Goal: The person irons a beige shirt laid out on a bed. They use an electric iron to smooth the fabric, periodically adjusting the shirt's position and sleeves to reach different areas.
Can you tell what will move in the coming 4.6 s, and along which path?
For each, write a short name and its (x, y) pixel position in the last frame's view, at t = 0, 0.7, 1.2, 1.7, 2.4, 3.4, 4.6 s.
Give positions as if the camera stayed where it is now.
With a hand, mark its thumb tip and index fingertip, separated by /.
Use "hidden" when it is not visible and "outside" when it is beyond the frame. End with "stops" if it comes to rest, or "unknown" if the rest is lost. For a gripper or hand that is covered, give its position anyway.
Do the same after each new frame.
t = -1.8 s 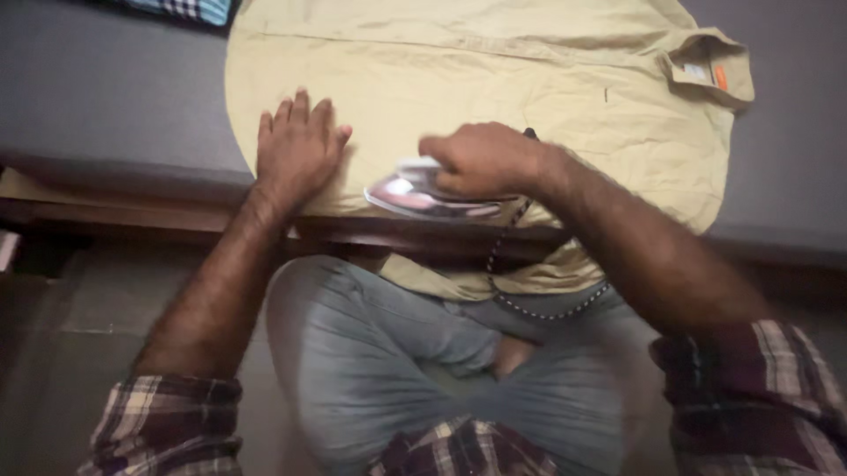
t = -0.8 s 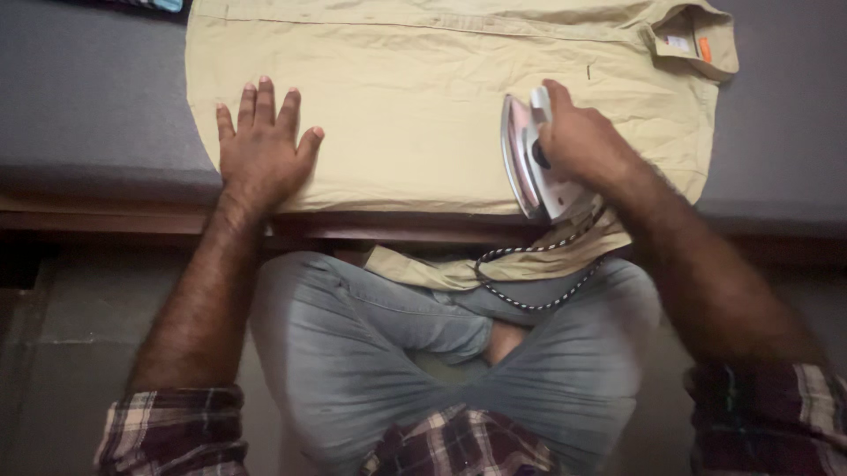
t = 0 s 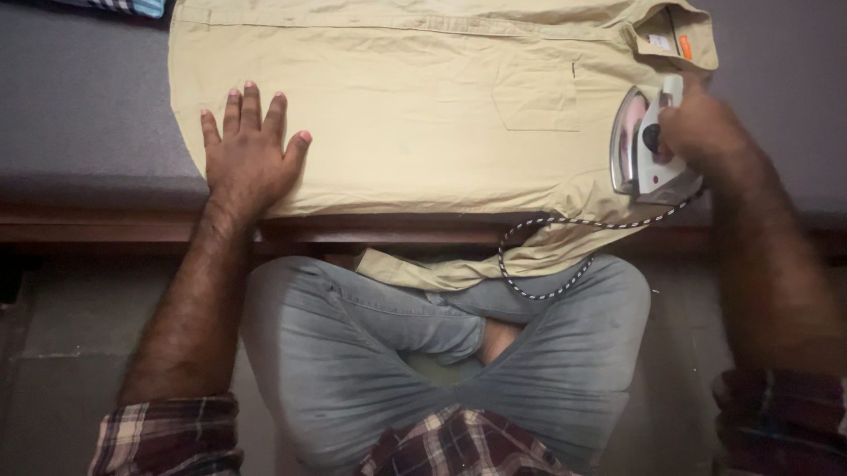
white and silver electric iron: (648, 143) (531, 103) (638, 90) (673, 82) (451, 124) (662, 100) (391, 120)
left hand: (304, 132)/(275, 92) (315, 96)/(269, 58) (314, 94)/(268, 55) (312, 92)/(267, 54) (314, 94)/(268, 57) (314, 92)/(267, 57) (291, 92)/(266, 56)
right hand: (668, 121)/(685, 82) (535, 60)/(531, 19) (661, 59)/(668, 11) (685, 44)/(692, 10) (452, 84)/(445, 24) (686, 66)/(689, 25) (373, 65)/(370, 29)

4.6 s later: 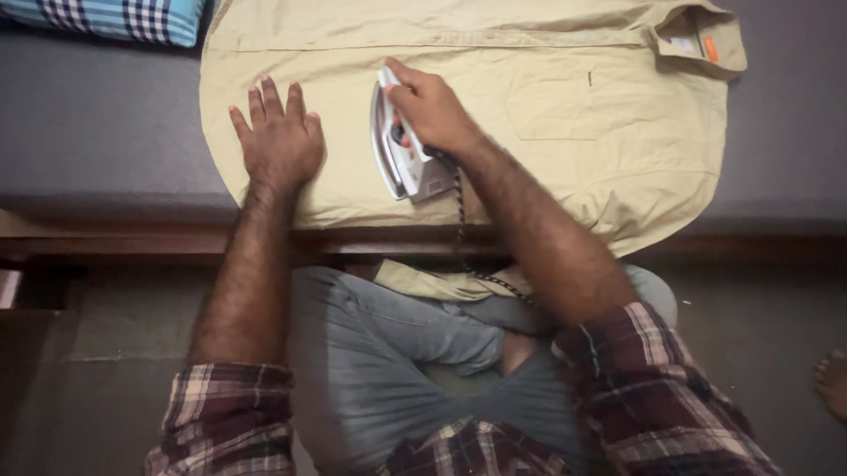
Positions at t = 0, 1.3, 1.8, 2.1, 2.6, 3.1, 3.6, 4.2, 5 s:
white and silver electric iron: (406, 141) (655, 133) (602, 122) (445, 130) (426, 105) (406, 115) (406, 154) (422, 130) (438, 132)
left hand: (312, 116)/(290, 83) (320, 120)/(297, 87) (319, 119)/(297, 89) (317, 121)/(294, 88) (315, 112)/(295, 77) (336, 89)/(332, 55) (323, 92)/(313, 56) stops
right hand: (390, 90)/(387, 57) (687, 83)/(695, 59) (612, 101)/(624, 61) (426, 91)/(433, 68) (422, 59)/(426, 43) (386, 77)/(393, 53) (375, 134)/(392, 126) (402, 89)/(424, 90) (419, 90)/(443, 94)

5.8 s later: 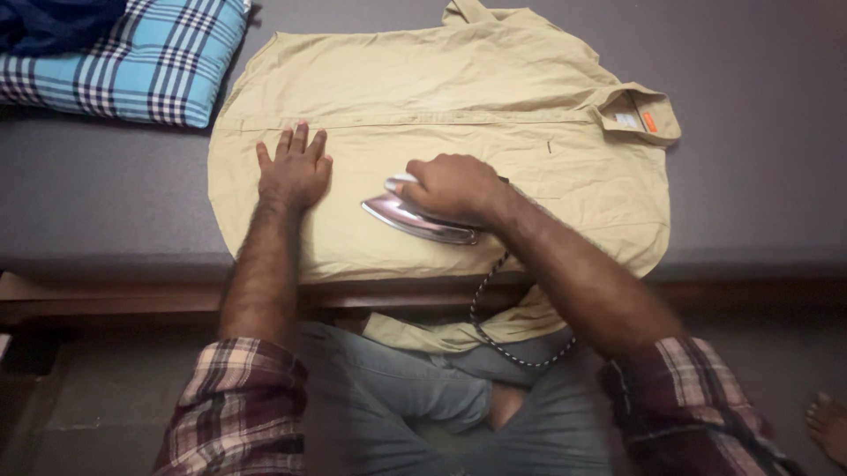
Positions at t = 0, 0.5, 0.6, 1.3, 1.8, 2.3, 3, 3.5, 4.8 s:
white and silver electric iron: (423, 214) (456, 168) (466, 165) (467, 200) (489, 213) (538, 172) (572, 167) (560, 192) (605, 167)
left hand: (327, 158)/(320, 129) (330, 159)/(321, 130) (330, 159)/(322, 130) (328, 157)/(320, 130) (330, 157)/(322, 129) (335, 155)/(325, 127) (395, 167)/(374, 136) stops
right hand: (397, 186)/(418, 189) (447, 124)/(466, 132) (460, 120)/(478, 128) (448, 169)/(464, 167) (471, 180)/(488, 183) (535, 125)/(553, 134) (572, 121)/(590, 121) (548, 176)/(549, 164) (612, 130)/(627, 128)

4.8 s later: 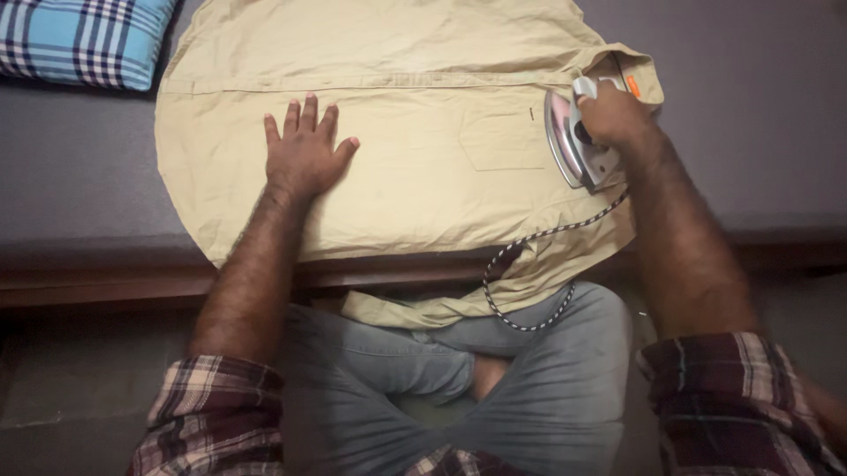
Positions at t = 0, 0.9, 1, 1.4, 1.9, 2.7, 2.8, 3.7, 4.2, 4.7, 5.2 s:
white and silver electric iron: (580, 138) (545, 162) (542, 162) (535, 138) (488, 145) (377, 168) (360, 177) (362, 148) (369, 144) (350, 148) (318, 178)
left hand: (355, 141)/(331, 104) (353, 139)/(330, 102) (353, 139)/(331, 104) (354, 140)/(331, 104) (351, 140)/(328, 105) (295, 127)/(264, 96) (276, 127)/(240, 96) (230, 135)/(197, 106) (227, 136)/(196, 110) stops
right hand: (587, 97)/(604, 95) (530, 137)/(540, 131) (529, 137)/(541, 135) (529, 92)/(548, 93) (474, 100)/(493, 101) (352, 127)/(371, 121) (337, 141)/(352, 133) (344, 104)/(363, 102) (348, 98)/(370, 95) (328, 101)/(350, 101) (287, 144)/(306, 140)

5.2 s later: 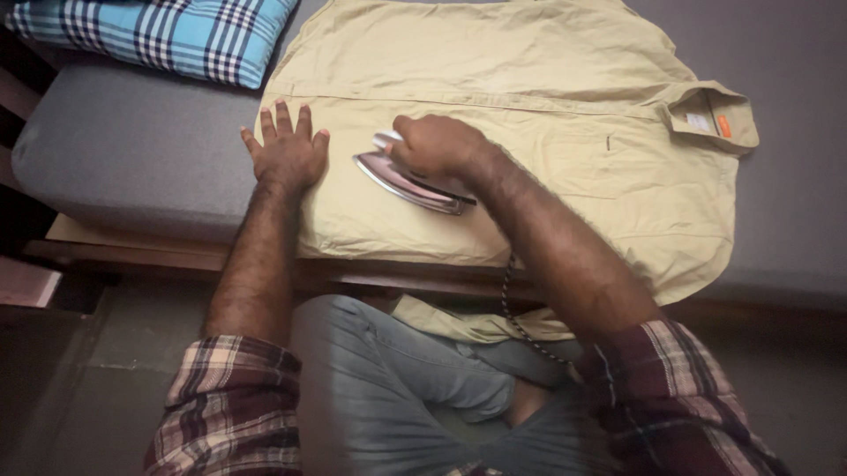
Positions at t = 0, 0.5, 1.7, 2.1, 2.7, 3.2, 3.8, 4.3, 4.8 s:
white and silver electric iron: (410, 180) (391, 207) (383, 143) (357, 161) (402, 226) (456, 238) (527, 230) (599, 212) (842, 155)
left hand: (324, 132)/(302, 106) (314, 127)/(297, 102) (310, 133)/(300, 106) (296, 130)/(297, 113) (298, 129)/(299, 110) (363, 149)/(336, 118) (367, 152)/(340, 122) stops
right hand: (388, 145)/(403, 143) (365, 190)/(372, 184) (363, 98)/(382, 99) (334, 132)/(347, 122) (381, 217)/(397, 202) (439, 228)/(452, 214) (508, 205)/(521, 197) (585, 175)/(594, 175) outside

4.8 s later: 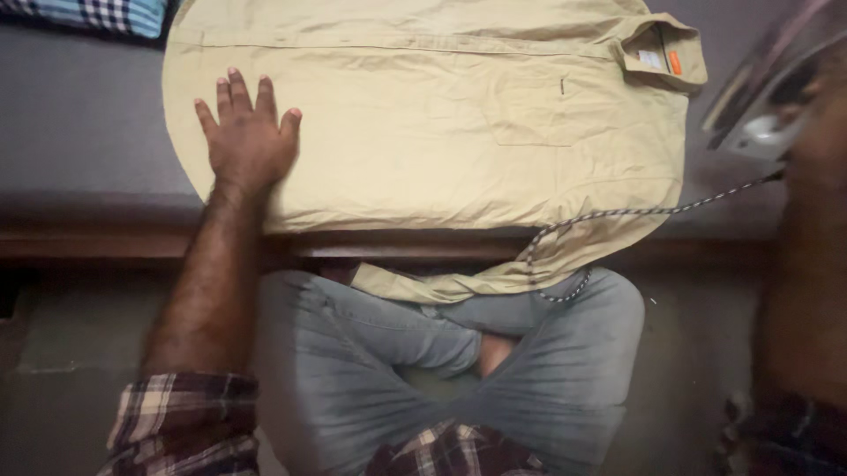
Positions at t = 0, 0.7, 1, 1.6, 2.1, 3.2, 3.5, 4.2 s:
white and silver electric iron: (768, 86) (728, 77) (711, 73) (641, 112) (625, 114) stops
beige collared shirt: (431, 86) (431, 86) (431, 86) (431, 86) (431, 86) (393, 101) (403, 94) (407, 101)
left hand: (295, 110)/(259, 76) (297, 113)/(260, 80) (296, 114)/(260, 79) (345, 119)/(313, 76) (344, 116)/(310, 73) (354, 126)/(321, 82) (355, 134)/(317, 79) (259, 69)/(253, 37)
right hand: (802, 79)/(794, 81) (837, 92)/outside (734, 94)/(781, 73) (646, 137)/(670, 112) (569, 249)/(580, 228) (510, 97)/(474, 108) (455, 71)/(446, 31) (525, 215)/(502, 189)

